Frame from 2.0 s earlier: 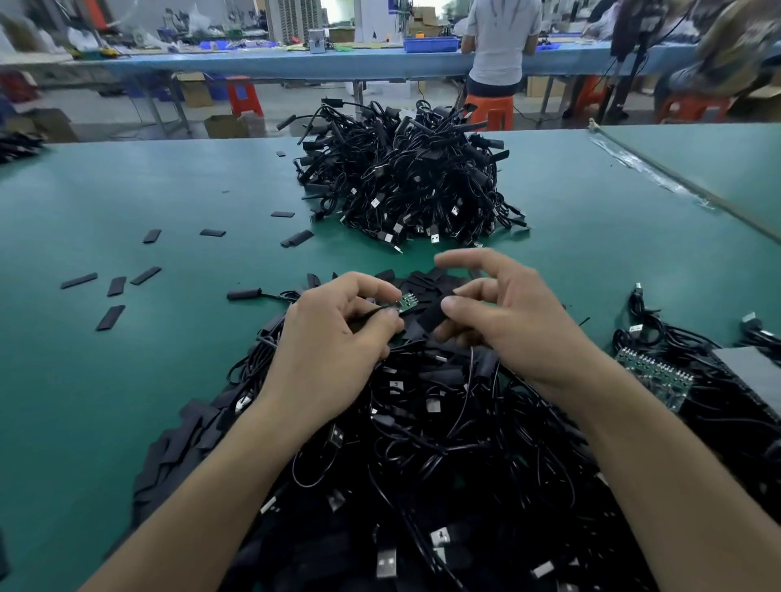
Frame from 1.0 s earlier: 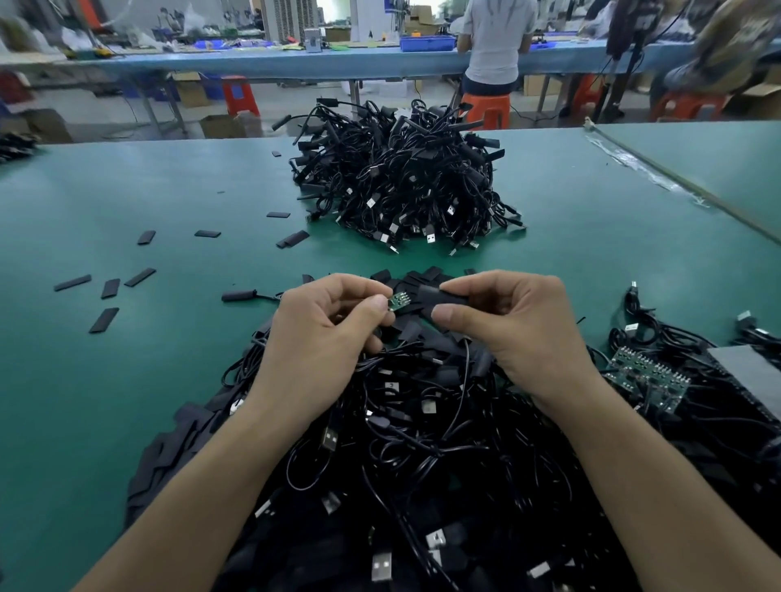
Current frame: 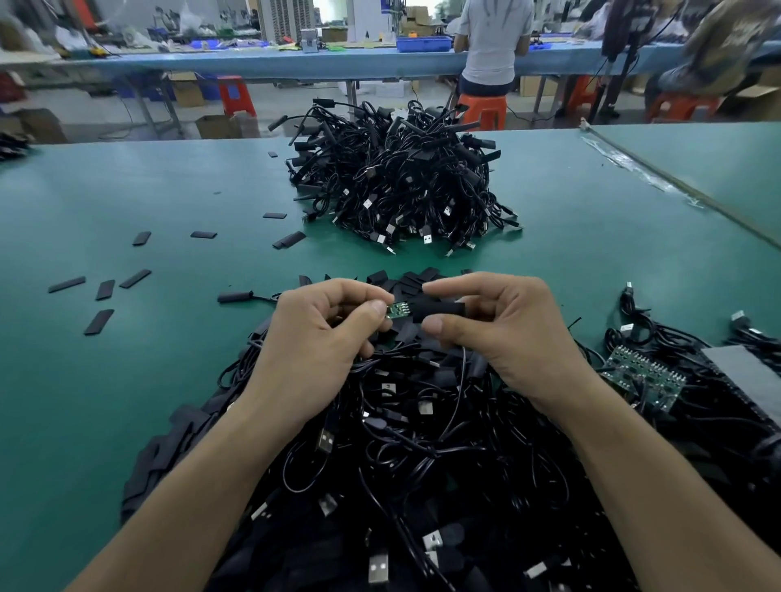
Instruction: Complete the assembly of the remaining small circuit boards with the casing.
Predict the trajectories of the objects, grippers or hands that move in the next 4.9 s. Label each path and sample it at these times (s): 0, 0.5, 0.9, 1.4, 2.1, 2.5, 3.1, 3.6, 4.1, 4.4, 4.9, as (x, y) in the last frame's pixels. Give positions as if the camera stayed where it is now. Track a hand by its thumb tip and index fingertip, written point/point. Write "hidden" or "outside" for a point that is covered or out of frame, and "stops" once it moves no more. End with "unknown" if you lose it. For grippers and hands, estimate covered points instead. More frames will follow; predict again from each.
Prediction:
black USB cable with small circuit board: (398, 310) (399, 308) (401, 310) (398, 311) (404, 325) (399, 318) (401, 322) (401, 325) (400, 323) (395, 312) (421, 290)
black sleeve casing: (438, 310) (427, 309) (427, 308) (437, 311) (444, 324) (447, 316) (439, 321) (438, 324) (426, 313) (410, 300) (439, 275)
left hand: (376, 303)/(393, 300) (377, 301)/(394, 299) (380, 303)/(397, 302) (378, 302)/(395, 301) (399, 322)/(397, 307) (380, 306)/(388, 321) (387, 324)/(397, 318) (389, 334)/(389, 319) (392, 325)/(390, 311) (386, 317)/(379, 304) (415, 322)/(403, 305)
right hand: (423, 330)/(420, 292) (427, 310)/(423, 302) (432, 305)/(427, 303) (423, 319)/(423, 303) (420, 335)/(415, 312) (419, 322)/(418, 306) (414, 323)/(414, 303) (412, 325)/(412, 309) (408, 328)/(410, 278) (420, 306)/(427, 276) (452, 272)/(457, 261)

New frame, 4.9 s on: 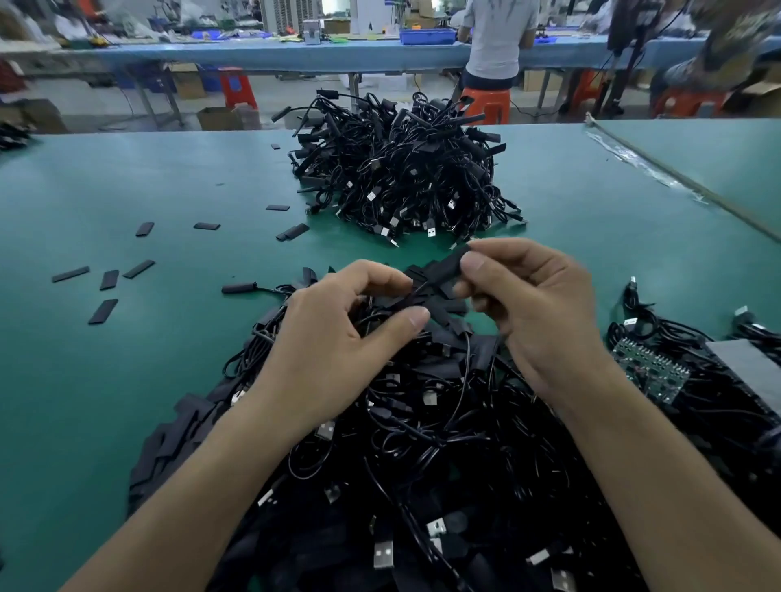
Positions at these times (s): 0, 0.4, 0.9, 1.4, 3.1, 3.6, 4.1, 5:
black USB cable with small circuit board: (427, 281) (344, 262) (355, 299) hidden hidden hidden hidden hidden
black sleeve casing: (445, 266) (349, 248) (363, 293) hidden hidden hidden hidden hidden
green circuit board panel with cables: (649, 370) (649, 370) (649, 370) (530, 318) hidden (514, 355) (446, 298) (428, 323)
left hand: (421, 312)/(408, 296) (337, 240)/(350, 292) (382, 297)/(345, 298) (385, 288)/(376, 288) unknown
right hand: (459, 263)/(463, 252) (492, 280)/(478, 280) (472, 348)/(491, 343) (376, 340)/(375, 348) unknown

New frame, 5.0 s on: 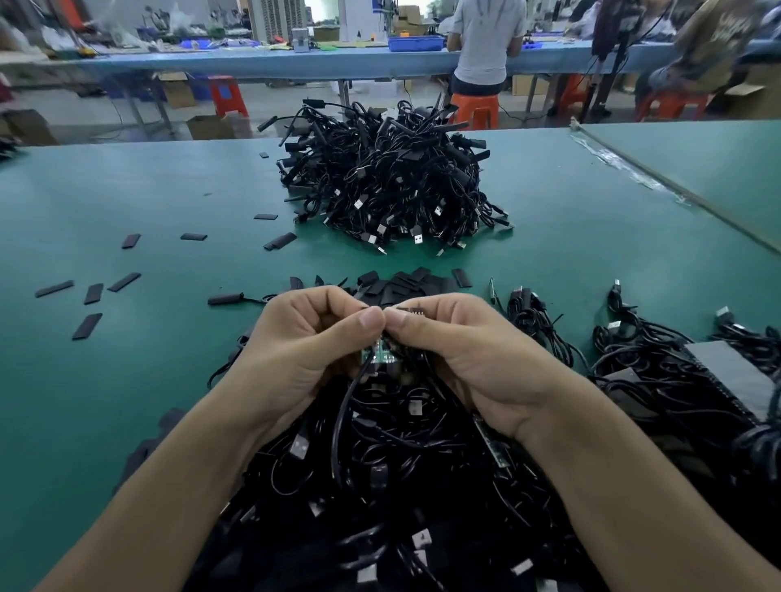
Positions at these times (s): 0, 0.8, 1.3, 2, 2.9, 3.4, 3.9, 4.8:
green circuit board panel with cables: (403, 336) (465, 390) (439, 387) (417, 371) stops
black USB cable with small circuit board: (376, 342) (355, 290) (367, 291) (385, 307) (388, 321) (390, 324) (394, 330) (397, 334)
black sleeve casing: hidden hidden hidden (420, 309) (417, 315) (421, 319) (438, 322) (439, 322)
left hand: (390, 324)/(369, 332) (357, 288)/(383, 309) (366, 304)/(388, 281) (380, 317)/(389, 301) (368, 320)/(401, 312) (371, 322)/(403, 316) (395, 332)/(395, 306) (396, 332)/(394, 348)
right hand: (377, 318)/(362, 334) (454, 360)/(476, 377) (429, 343)/(426, 334) (404, 323)/(406, 294) (410, 321)/(412, 314) (414, 326)/(408, 314) (400, 340)/(396, 325) (406, 339)/(403, 326)

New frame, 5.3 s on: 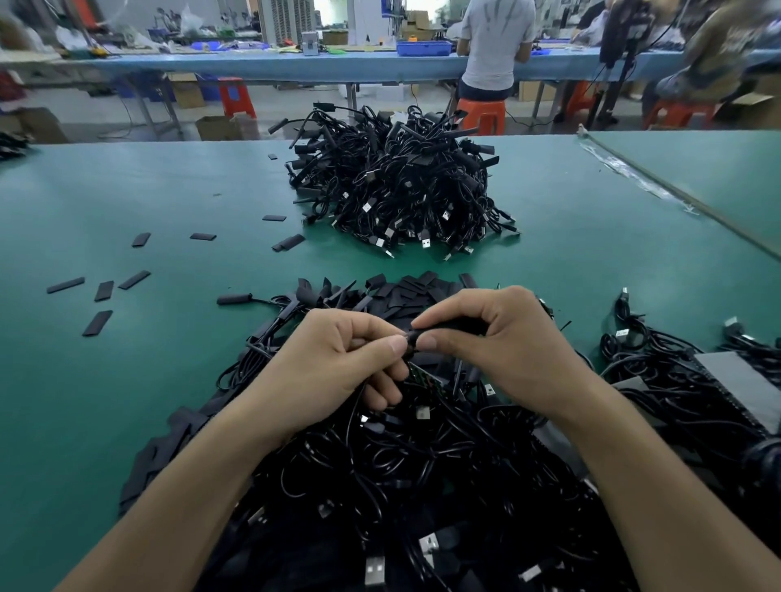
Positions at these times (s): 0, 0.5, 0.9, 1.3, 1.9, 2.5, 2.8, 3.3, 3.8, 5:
green circuit board panel with cables: (425, 376) (425, 376) (425, 376) (425, 376) (424, 368) (417, 325) (426, 324) (419, 321) (416, 328) (420, 334)
black USB cable with small circuit board: (409, 339) (404, 333) (401, 334) (406, 338) (350, 325) hidden hidden hidden hidden hidden
black sleeve casing: (449, 328) (420, 314) (410, 316) (413, 322) (358, 316) hidden hidden hidden hidden hidden
left hand: (403, 341)/(413, 354) (395, 337)/(402, 350) (393, 336)/(403, 348) (404, 340)/(407, 337) (356, 339)/(359, 317) (428, 339)/(415, 327) (425, 350)/(417, 319) (426, 351)/(410, 329) (420, 347)/(410, 331) (412, 328)/(391, 321)
right hand: (417, 344)/(413, 329) (419, 321)/(433, 287) (413, 323)/(418, 296) (415, 316)/(423, 304) (416, 390)/(435, 395) (408, 350)/(414, 338) (429, 322)/(436, 316) (418, 316)/(421, 319) (414, 320)/(409, 334) (404, 307)/(392, 326)

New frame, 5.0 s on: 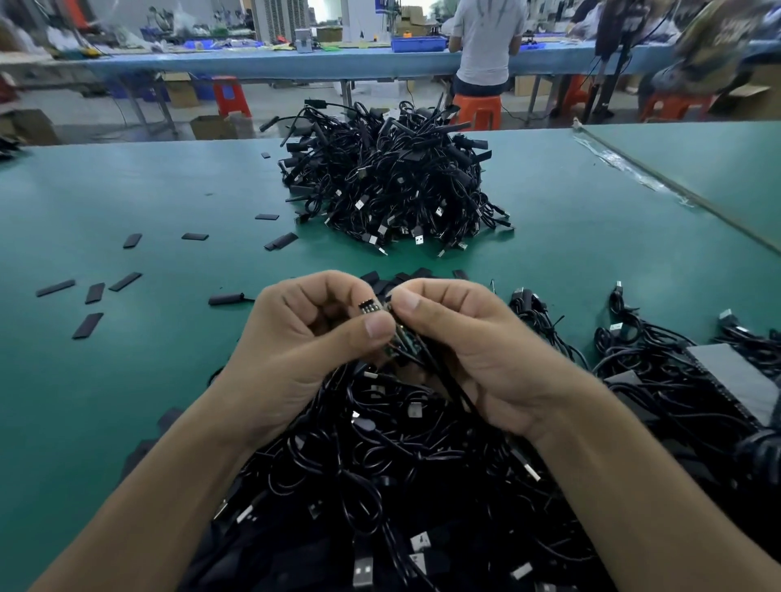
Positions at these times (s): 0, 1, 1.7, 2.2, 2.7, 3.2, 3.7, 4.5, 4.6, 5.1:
black USB cable with small circuit board: (371, 309) (306, 240) (311, 256) (364, 277) (361, 282) (373, 286) (381, 299) (376, 296) (376, 293) (389, 306)
black sleeve casing: hidden hidden hidden hidden hidden hidden (437, 292) (413, 314) (412, 310) (427, 305)
left hand: (395, 325)/(377, 319) (324, 238)/(326, 253) (326, 253)/(330, 247) (359, 297)/(360, 260) (358, 299)/(360, 279) (367, 302)/(373, 284) (373, 313)/(380, 295) (382, 315)/(375, 293) (382, 313)/(375, 292) (383, 320)/(390, 299)
right hand: (390, 305)/(379, 324) (379, 453)/(358, 367) (433, 342)/(428, 346) (425, 356)/(408, 347) (429, 353)/(410, 359) (429, 357)/(410, 356) (416, 307)/(419, 294) (390, 337)/(389, 294) (391, 332)/(391, 295) (410, 319)/(412, 293)

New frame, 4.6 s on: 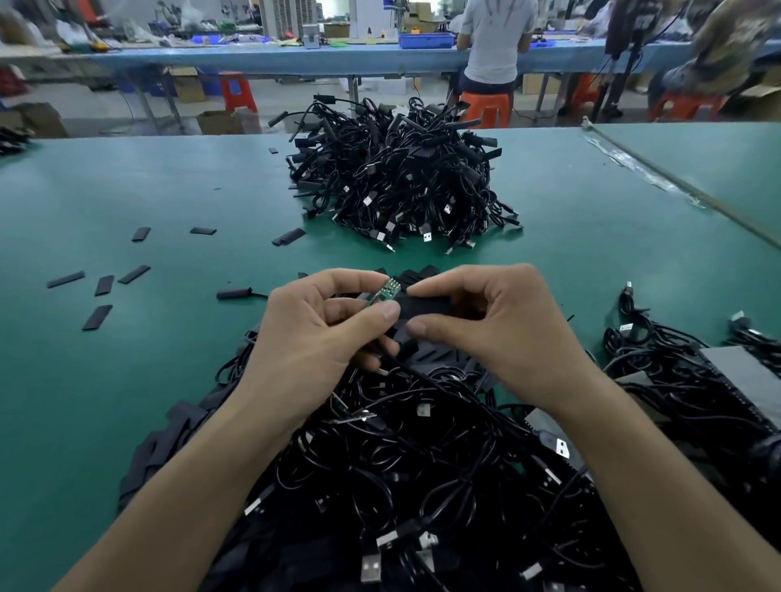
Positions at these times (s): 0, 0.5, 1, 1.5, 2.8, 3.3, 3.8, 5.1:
black USB cable with small circuit board: (388, 289) (401, 302) (407, 321) (404, 316) (410, 298) (406, 305) (409, 290) (260, 255)
black sleeve casing: (425, 306) (440, 301) (452, 319) (458, 308) (419, 278) (410, 286) (418, 266) (266, 242)
left hand: (394, 309)/(387, 288) (394, 316)/(401, 295) (405, 333)/(414, 301) (414, 336)/(397, 324) (405, 300)/(411, 306) (407, 309)/(407, 324) (439, 328)/(429, 332) (347, 295)/(314, 235)
right hand: (403, 328)/(403, 291) (422, 315)/(425, 289) (422, 344)/(415, 312) (428, 329)/(422, 302) (425, 272)/(419, 232) (416, 274)/(417, 250) (428, 255)/(430, 235) (498, 249)/(513, 262)

